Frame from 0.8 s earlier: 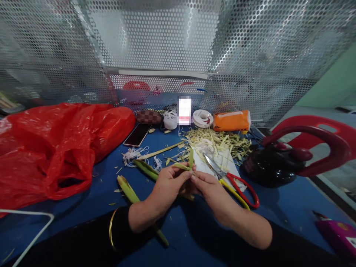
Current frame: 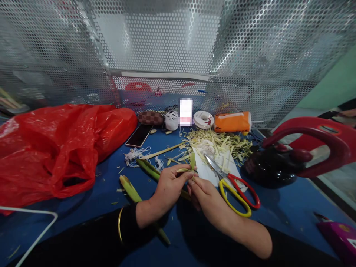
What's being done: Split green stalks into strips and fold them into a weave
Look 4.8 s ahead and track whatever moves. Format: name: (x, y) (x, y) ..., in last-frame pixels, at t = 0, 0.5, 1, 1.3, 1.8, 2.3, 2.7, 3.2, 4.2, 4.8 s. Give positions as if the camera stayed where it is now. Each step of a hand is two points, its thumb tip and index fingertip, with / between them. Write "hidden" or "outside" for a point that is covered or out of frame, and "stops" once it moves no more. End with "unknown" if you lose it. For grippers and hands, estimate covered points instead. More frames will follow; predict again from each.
pale green strip weave: (192, 170) (194, 173) (198, 183) (200, 193) (200, 209) (197, 209) (198, 210) (193, 201) (194, 199) (191, 195)
left hand: (195, 173)/(196, 171) (200, 176)/(199, 177) (204, 191)/(203, 190) (207, 199)/(201, 191) (212, 219)/(205, 212) (206, 214)/(202, 213) (205, 218)/(201, 222) (202, 199)/(201, 200) (197, 196)/(202, 200) (190, 189)/(193, 194)
right hand: (187, 179)/(190, 196) (197, 166)/(203, 173) (202, 173)/(207, 185) (207, 185)/(209, 196) (205, 190)/(208, 200) (196, 200)/(198, 203) (198, 196)/(199, 200) (204, 189)/(203, 190) (213, 185)/(209, 179) (192, 204)/(192, 206)

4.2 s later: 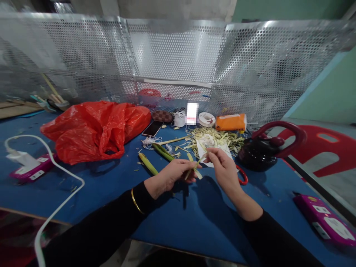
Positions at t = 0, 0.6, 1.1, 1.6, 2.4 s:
left hand: (197, 163)/(200, 168) (192, 159)/(194, 161) (192, 159)/(190, 162) (199, 161)/(197, 161) (198, 161)/(196, 162)
right hand: (208, 155)/(206, 153) (193, 166)/(193, 169) (196, 166)/(197, 173) (195, 165)/(195, 169) (196, 165)/(196, 166)

